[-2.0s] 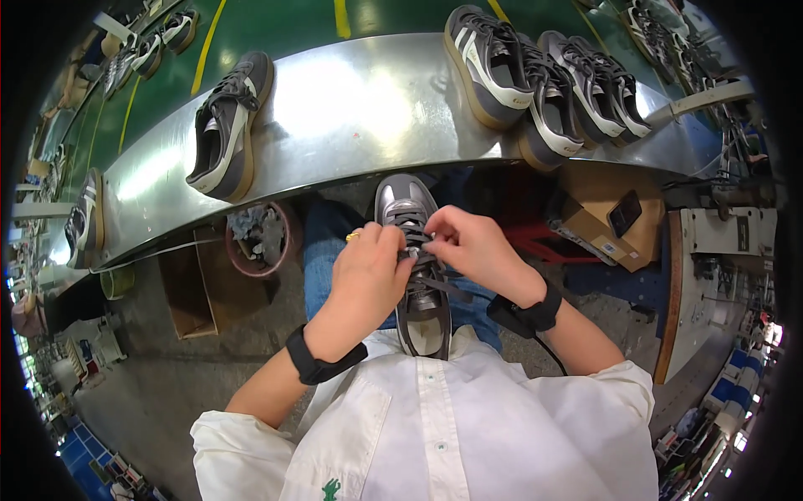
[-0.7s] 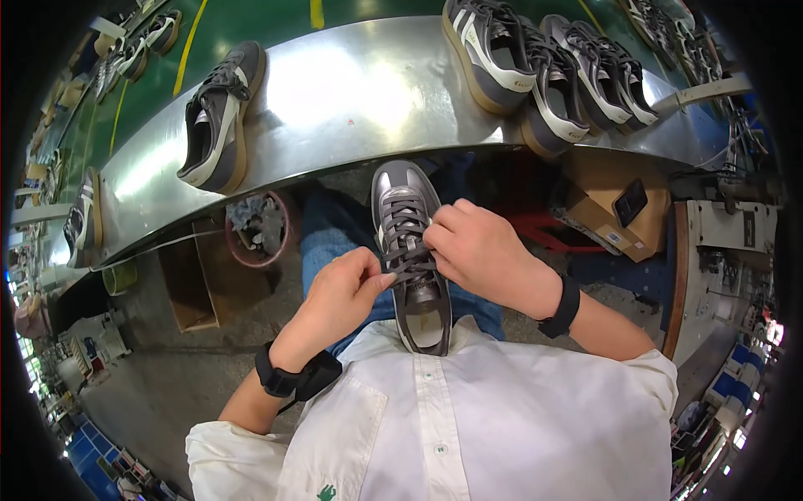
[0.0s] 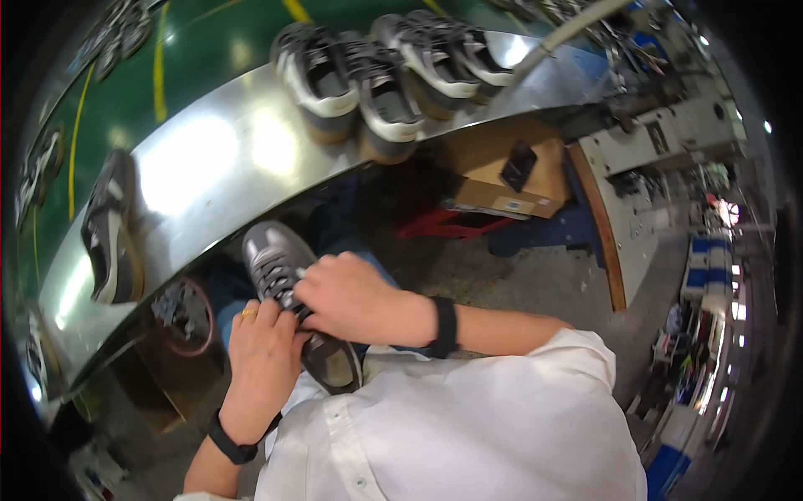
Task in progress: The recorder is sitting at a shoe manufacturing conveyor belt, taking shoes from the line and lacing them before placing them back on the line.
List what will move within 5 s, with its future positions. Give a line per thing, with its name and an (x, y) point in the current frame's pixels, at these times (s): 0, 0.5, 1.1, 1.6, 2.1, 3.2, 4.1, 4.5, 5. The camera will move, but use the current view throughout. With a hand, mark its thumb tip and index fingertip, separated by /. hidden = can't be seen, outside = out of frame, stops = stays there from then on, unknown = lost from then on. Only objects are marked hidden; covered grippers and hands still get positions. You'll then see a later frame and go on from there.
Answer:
grey sneaker with white stripes: (299, 304) (296, 305) (294, 304) (287, 278) (293, 298) (308, 289) (143, 82) stops
grey sneaker with white stripes: (314, 81) (314, 81) (314, 81) (314, 81) (314, 81) (314, 81) (320, 69) (256, 156) (310, 302)
grey sneaker with white stripes: (381, 100) (381, 100) (381, 100) (381, 100) (381, 100) (381, 100) (383, 71) (375, 92) (375, 92)
left hand: (302, 334)/(293, 328) (220, 364)/(219, 368) (297, 350)/(295, 333) unknown
right hand: (311, 319)/(311, 299) (374, 271)/(374, 261) (324, 335)/(319, 327) outside/(308, 488) (317, 319)/(313, 309) (336, 364)/(328, 288) (366, 138)/(370, 96) (316, 223)/(337, 155) (350, 357)/(343, 302)

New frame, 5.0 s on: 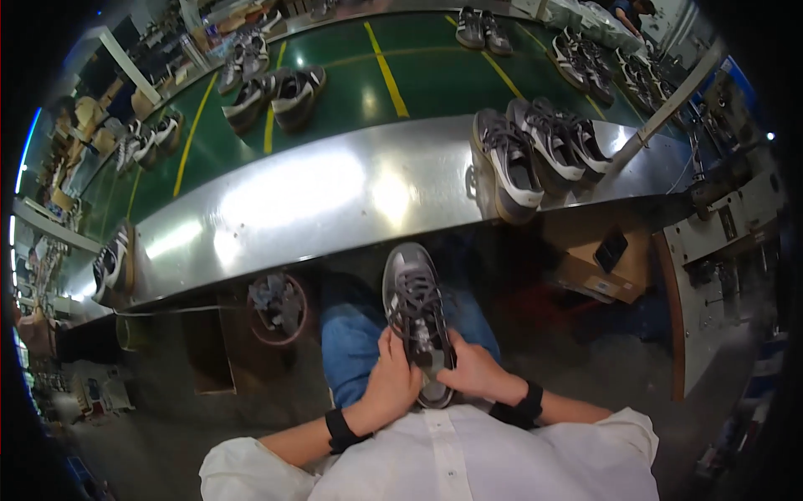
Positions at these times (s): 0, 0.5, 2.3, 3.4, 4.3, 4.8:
left hand: (415, 367)/(395, 325) (405, 302)/(383, 266) (397, 323)/(387, 321) (397, 344)/(390, 350) (408, 328)/(407, 349) (385, 340)/(392, 366)
right hand: (440, 374)/(448, 330) (445, 291)/(445, 283) (446, 292)/(447, 281) (451, 304)/(454, 334) (444, 298)/(438, 292) (445, 310)/(438, 315)

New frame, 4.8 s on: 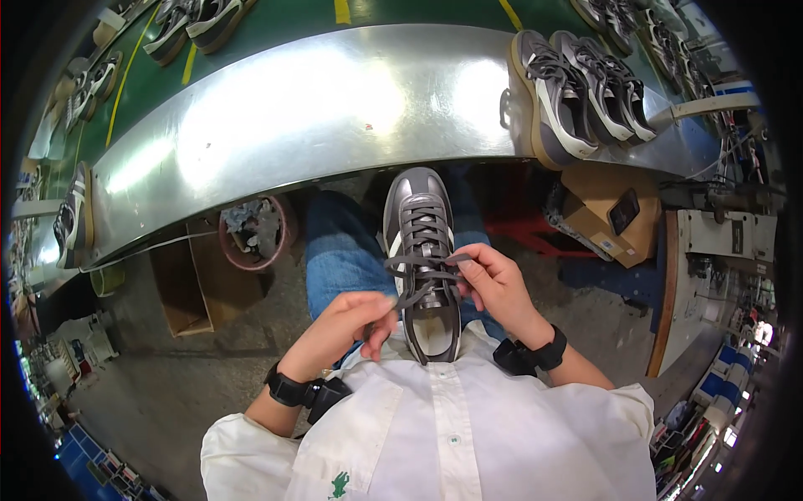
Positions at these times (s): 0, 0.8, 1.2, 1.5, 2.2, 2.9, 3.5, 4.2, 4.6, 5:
grey sneaker with white stripes: (424, 263) (422, 263) (423, 266) (425, 268) (449, 301) (423, 265) (318, 245) (250, 111) stops
grey sneaker with white stripes: (552, 98) (552, 98) (552, 98) (552, 98) (552, 98) (552, 98) (547, 89) (416, 215) (409, 260) (424, 261)
left hand: (390, 297)/(398, 328) (350, 296)/(354, 309) (420, 306)/(423, 294) (410, 341)/(411, 331) (440, 341)/(442, 339) (367, 307)/(362, 318) (323, 296)/(311, 248) (398, 273)/(404, 237) (397, 309)/(408, 286) (389, 242)/(361, 211)
right hand: (462, 260)/(451, 263) (540, 231)/(530, 226) (471, 294)/(469, 278) (449, 293)/(449, 288) (482, 233)/(486, 211) (418, 305)/(378, 264) (529, 128)/(544, 108) (413, 340)/(424, 321) (424, 373)/(433, 362) (460, 236)/(459, 221)

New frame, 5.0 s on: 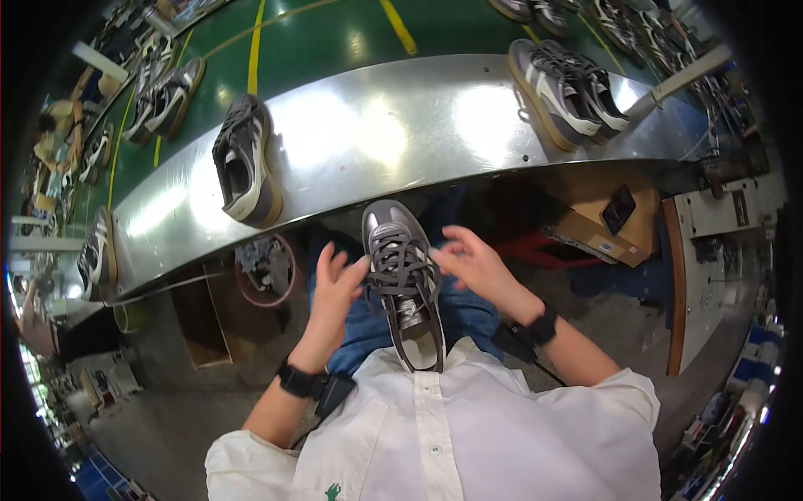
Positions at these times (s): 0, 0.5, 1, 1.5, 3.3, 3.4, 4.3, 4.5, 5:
grey sneaker with white stripes: (404, 283) (402, 282) (400, 282) (400, 278) (394, 295) (392, 298) (385, 370) (382, 290) (385, 290)
left hand: (367, 268)/(346, 243) (363, 296)/(353, 290) (384, 300)/(375, 292) (356, 354)/(349, 351) (389, 332)/(385, 330) (386, 338)/(382, 334) (350, 256)/(378, 282) (327, 286)/(340, 294) (340, 302)/(346, 287)
right hand: (434, 256)/(436, 243) (456, 281)/(456, 274) (433, 286)/(427, 275) (452, 282)/(446, 265) (404, 326)/(404, 314) (400, 326)/(401, 315) (397, 344)/(377, 339) (409, 330)/(389, 325) (396, 306)/(364, 284)

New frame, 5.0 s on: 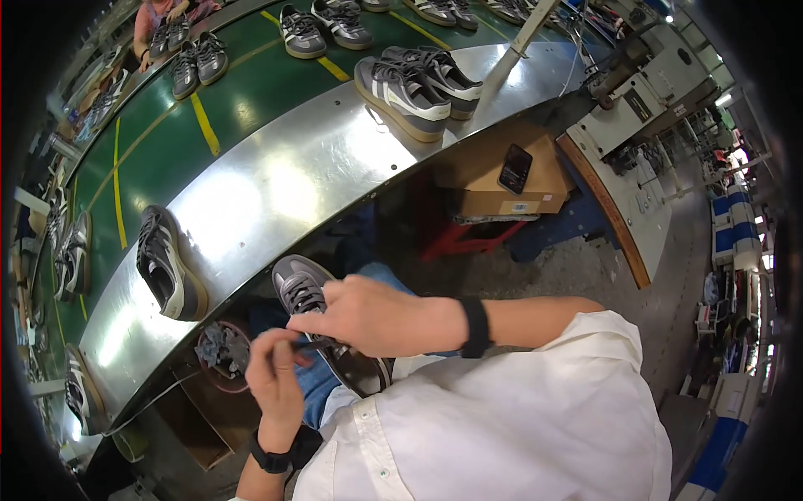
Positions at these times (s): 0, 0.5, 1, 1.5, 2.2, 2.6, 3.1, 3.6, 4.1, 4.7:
grey sneaker with white stripes: (169, 263) (169, 263) (149, 251) (143, 107) (156, 112) stops
grey sneaker with white stripes: (329, 323) (299, 299) (194, 271) (169, 111) (182, 90) stops
grey sneaker with white stripes: (301, 31) (301, 31) (301, 31) (301, 31) (258, 119) (274, 210) (342, 294) (350, 314) (343, 312) (343, 312)
grey sneaker with white stripes: (341, 23) (341, 23) (341, 23) (327, 26) (293, 114) (318, 167) (327, 157) stops
left hand: (293, 346)/(293, 332) (298, 356)/(268, 321) (169, 288)/(153, 259) (153, 126)/(140, 118) (216, 155)/(206, 152) (258, 228)/(249, 202) (343, 324)/(312, 290) (354, 363)/(326, 322) (322, 314)/(291, 294) (325, 300)/(303, 286)
right hand: (339, 332)/(304, 323) (352, 323)/(331, 276) (350, 84)/(347, 80) (312, 17)/(332, 18) (298, 124)/(283, 130) (365, 241)/(351, 241) (378, 331)/(363, 280) (398, 353)/(379, 301) (364, 286)/(360, 268) (345, 288)/(342, 273)

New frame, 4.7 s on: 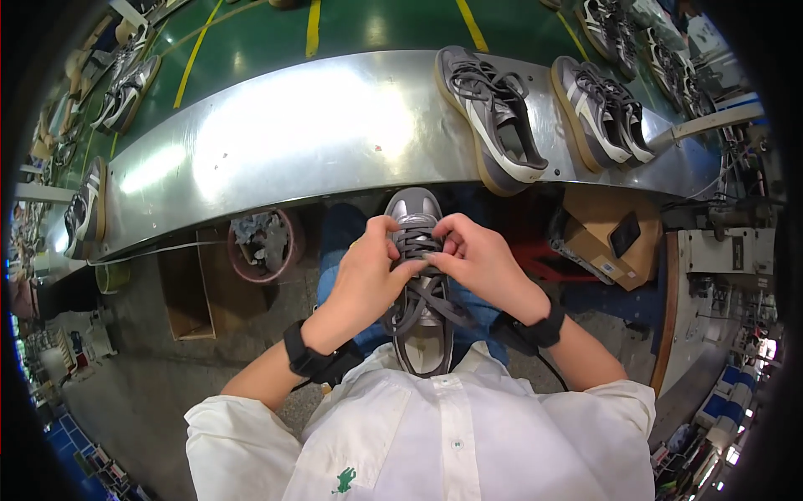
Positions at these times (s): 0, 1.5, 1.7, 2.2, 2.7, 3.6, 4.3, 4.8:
left hand: (406, 258)/(391, 230) (364, 308)/(361, 298) (403, 310)/(405, 286) (365, 310)/(350, 307) (375, 302)/(370, 308) (288, 324)/(294, 321) (296, 359)/(300, 355) (334, 346)/(338, 349)
right hand: (436, 259)/(440, 241) (473, 303)/(483, 295) (440, 301)/(445, 254) (426, 288)/(433, 280) (447, 265)/(425, 252) (554, 294)/(553, 275) (515, 327)/(508, 312) (501, 324)/(493, 326)

